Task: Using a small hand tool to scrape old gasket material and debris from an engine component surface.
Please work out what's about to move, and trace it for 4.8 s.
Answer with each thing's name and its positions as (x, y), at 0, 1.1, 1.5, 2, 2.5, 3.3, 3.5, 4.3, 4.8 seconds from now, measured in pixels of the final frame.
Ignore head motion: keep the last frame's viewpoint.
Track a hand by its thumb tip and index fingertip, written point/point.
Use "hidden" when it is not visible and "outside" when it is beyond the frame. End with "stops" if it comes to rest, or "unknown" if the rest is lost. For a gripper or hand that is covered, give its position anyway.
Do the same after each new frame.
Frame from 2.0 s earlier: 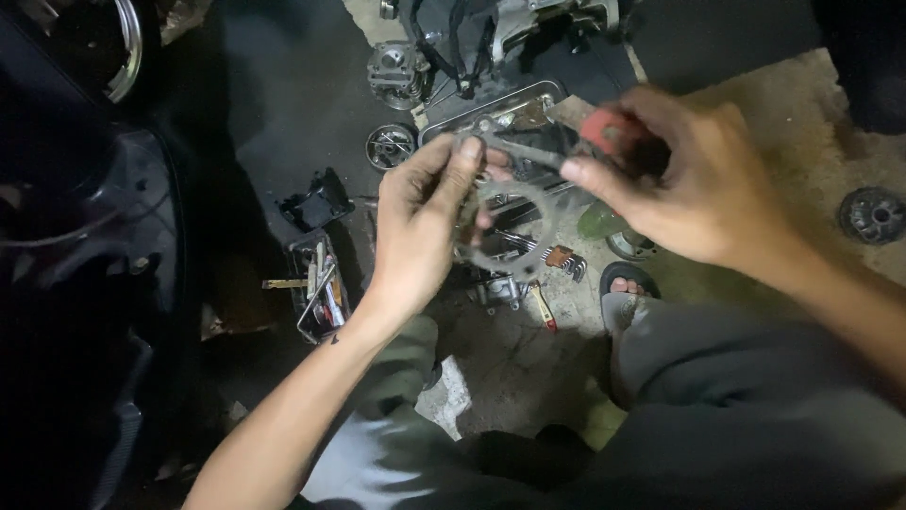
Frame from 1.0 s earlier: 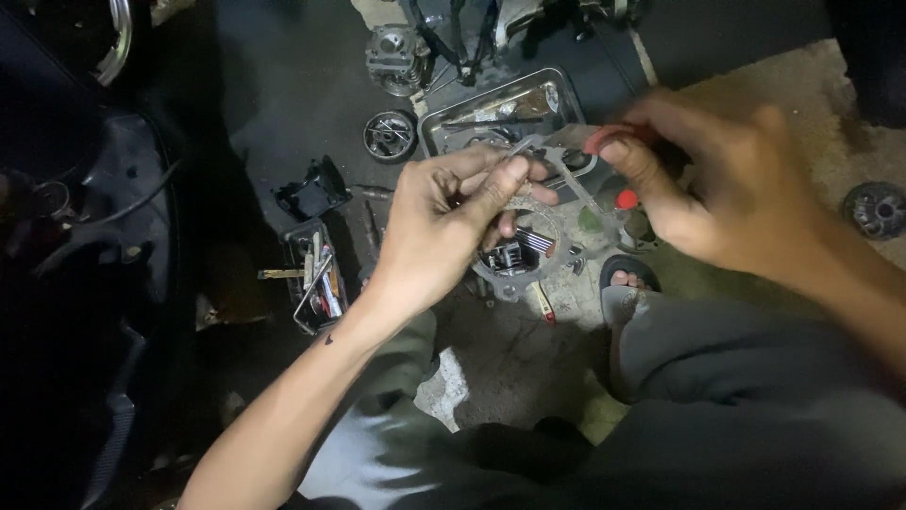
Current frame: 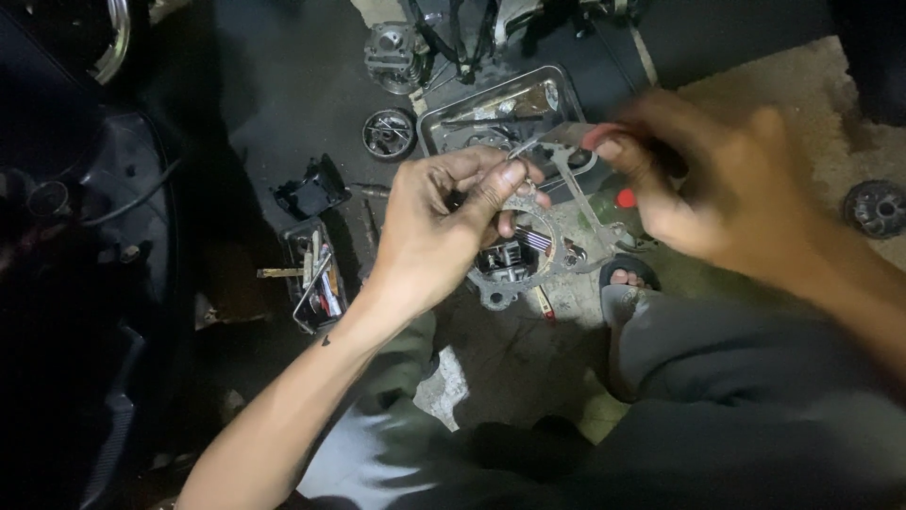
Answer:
gray metal cylinder gasket: (535, 222) (511, 230) (504, 228) (496, 225) (488, 217) (473, 199) (474, 170) (521, 170) (536, 200)
red utility knife: (612, 137) (602, 197) (595, 229) (592, 232) (595, 229) (596, 238) (627, 162) (647, 141) (658, 165)
left hand: (521, 177)/(540, 177) (512, 171)/(527, 167) (506, 166)/(520, 172) (502, 161)/(515, 166) (488, 154)/(502, 160) (443, 127)/(465, 136) (419, 110)/(447, 121) (516, 136)/(498, 86) (529, 146)/(544, 133)
right hand: (605, 156)/(594, 138) (613, 203)/(598, 208) (608, 227)/(590, 230) (600, 227)/(594, 237) (608, 241)/(595, 239) (615, 238)/(598, 239) (607, 204)/(616, 166) (592, 179)/(613, 186) (599, 181)/(597, 189)

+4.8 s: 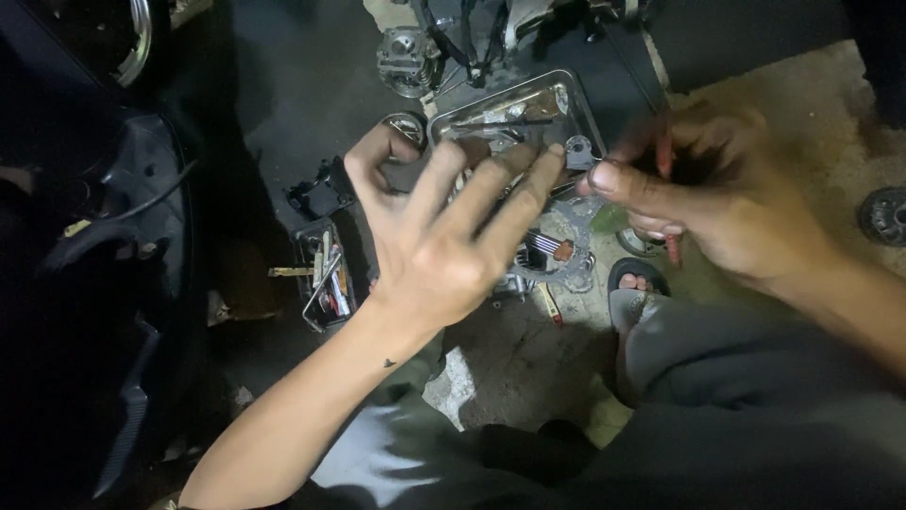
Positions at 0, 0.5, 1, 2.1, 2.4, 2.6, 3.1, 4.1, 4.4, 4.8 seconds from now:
gray metal cylinder gasket: (545, 203) (551, 203) (536, 203) (558, 215) (565, 215) (565, 212) (541, 199) (547, 194) (550, 189) (553, 188)
red utility knife: (667, 170) (676, 171) (673, 172) (667, 168) (659, 170) (661, 167) (676, 161) (688, 151) (691, 149) (707, 139)
left hand: (540, 150)/(554, 137) (552, 156)/(561, 146) (510, 131)/(509, 134) (554, 184)/(554, 161) (550, 187)/(544, 176) (545, 175)/(538, 173) (489, 121)/(481, 123) (509, 144)/(516, 130) (473, 132)/(487, 123) (438, 105)/(440, 92)
right hand: (608, 185)/(606, 193) (613, 185)/(616, 199) (612, 187)/(611, 196) (609, 197)/(632, 197) (605, 196)/(627, 201) (607, 194)/(630, 202) (612, 183)/(619, 181) (629, 167)/(625, 168) (632, 160)/(629, 163) (651, 157)/(648, 151)

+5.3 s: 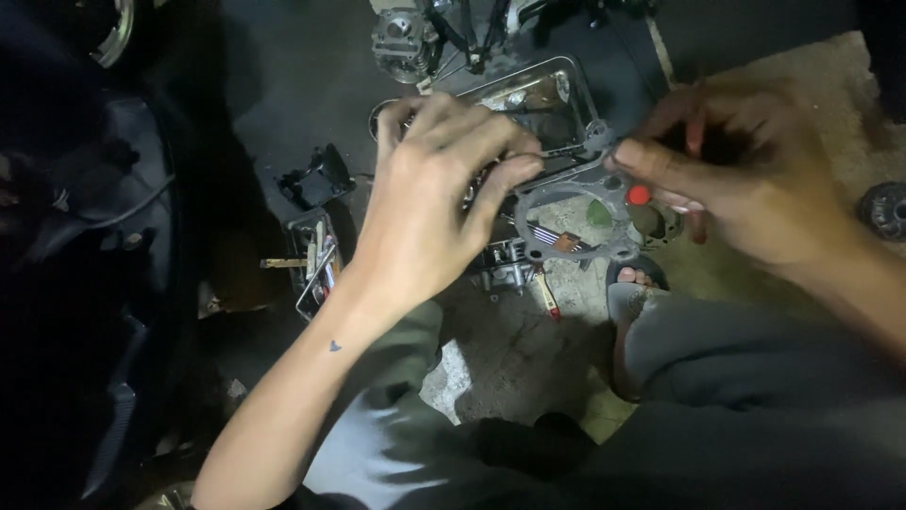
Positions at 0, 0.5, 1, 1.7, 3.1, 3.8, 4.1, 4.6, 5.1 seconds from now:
gray metal cylinder gasket: (559, 184) (561, 180) (559, 173) (558, 179) (562, 183) (564, 186) (566, 185) (568, 185) (578, 187)
red utility knife: (695, 142) (707, 136) (713, 136) (708, 137) (712, 141) (703, 147) (716, 142) (731, 130) (740, 122)
left hand: (537, 174)/(525, 161) (516, 152)/(507, 148) (506, 150)/(509, 128) (523, 164)/(515, 161) (545, 135)/(529, 132) (534, 136)/(533, 129) (526, 142)/(512, 135) (546, 163)/(550, 124) (555, 125)/(560, 138)
right hand: (632, 159)/(635, 162) (645, 150)/(641, 150) (650, 143)/(658, 144) (646, 154)/(649, 148) (646, 162)/(650, 155) (640, 169)/(640, 160) (650, 160)/(655, 158) (671, 151)/(657, 141) (680, 140)/(671, 140)

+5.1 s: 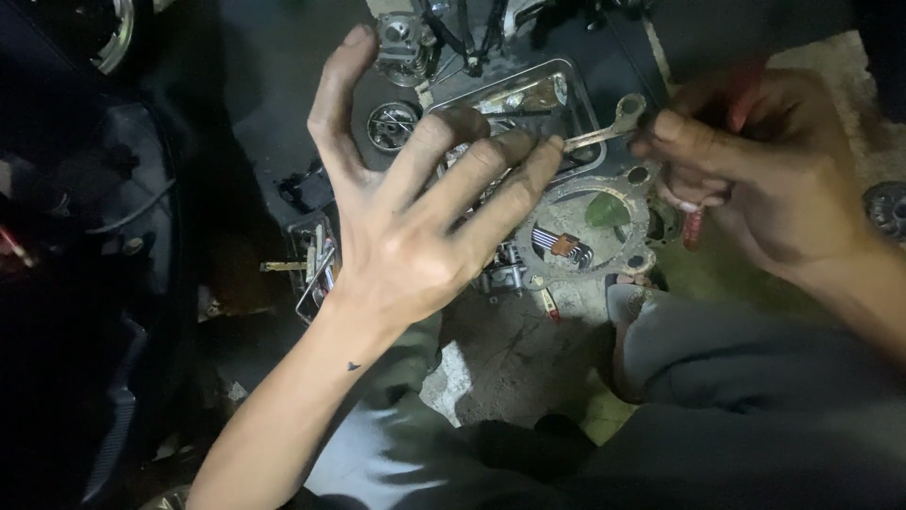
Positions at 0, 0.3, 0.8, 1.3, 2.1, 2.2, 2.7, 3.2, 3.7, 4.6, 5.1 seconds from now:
gray metal cylinder gasket: (573, 184) (567, 173) (535, 177) (519, 163) (522, 168) (523, 165) (522, 168) (508, 158) (497, 144) (523, 178) (510, 161)
red utility knife: (736, 116) (738, 111) (720, 128) (704, 144) (715, 143) (721, 141) (722, 153) (719, 166) (693, 193) (710, 204) (707, 176)
left hand: (550, 122)/(555, 135) (533, 156)/(493, 94) (545, 172)/(565, 192) (524, 154)/(544, 173) (545, 173)/(557, 178) (544, 171)/(557, 177) (541, 177)/(556, 181) (517, 152)/(535, 160) (506, 139)/(525, 143) (550, 189)/(560, 175) (526, 161)/(540, 168)
right hand: (676, 135)/(666, 136) (676, 126)/(666, 137) (647, 148)/(641, 146) (637, 168)/(625, 145) (617, 137)/(651, 128) (618, 135)/(646, 112) (618, 141)/(642, 116) (616, 173)/(630, 145) (609, 209)/(608, 193) (605, 181)/(622, 150) (610, 191)/(627, 122)

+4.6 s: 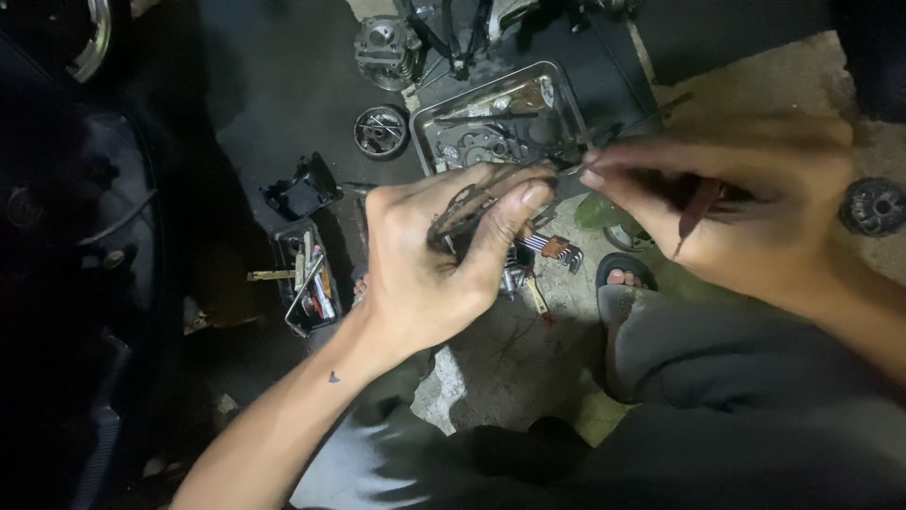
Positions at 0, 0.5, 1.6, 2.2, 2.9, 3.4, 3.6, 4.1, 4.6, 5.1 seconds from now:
gray metal cylinder gasket: (510, 184) (496, 169) (480, 185) (470, 180) (456, 162) (487, 170) (502, 163) (534, 150) (539, 156) (542, 154)
red utility knife: (697, 208) (694, 180) (598, 206) (586, 232) (598, 200) (638, 201) (651, 175) (707, 132) (643, 143) (618, 167)
left hand: (537, 196)/(547, 182) (512, 168)/(526, 174) (468, 135)/(502, 152) (449, 131)/(484, 149) (405, 108)/(446, 117) (444, 121)/(492, 134) (434, 115)/(487, 133) (517, 186)/(538, 143) (482, 202)/(504, 147) (491, 194)/(495, 144)
right hand: (592, 186)/(609, 155) (598, 195)/(613, 126) (574, 230)/(582, 214) (572, 260)/(582, 237) (584, 231)/(578, 199) (617, 186)/(582, 164) (608, 167)/(621, 146) (626, 143)/(655, 97) (619, 163)/(618, 164) (605, 183)/(605, 121)

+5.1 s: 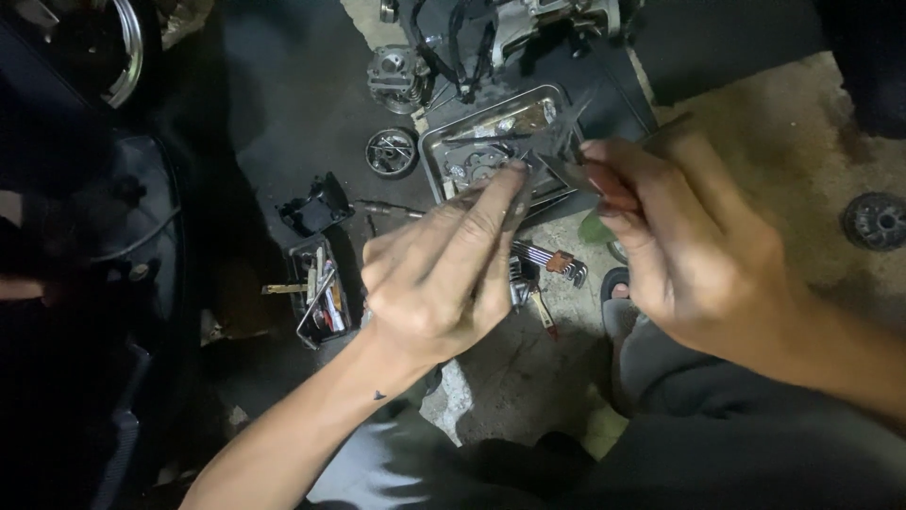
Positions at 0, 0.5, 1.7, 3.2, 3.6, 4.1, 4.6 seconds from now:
gray metal cylinder gasket: (541, 173) (522, 168) (492, 162) (474, 153) (483, 147) (496, 160) (507, 159)
red utility knife: (612, 184) (618, 162) (628, 150) (633, 143) (705, 116) (671, 140) (688, 124)
left hand: (495, 210)/(498, 165) (487, 210)/(501, 184) (500, 194)/(520, 186) (521, 189)/(524, 183) (513, 176)/(528, 180) (522, 197)/(542, 195) (530, 201)/(547, 202)
right hand: (601, 198)/(598, 143) (633, 180)/(624, 123) (649, 165)/(630, 109) (666, 157)/(634, 121) (648, 147)/(665, 110) (598, 186)/(591, 133) (628, 148)/(620, 154)

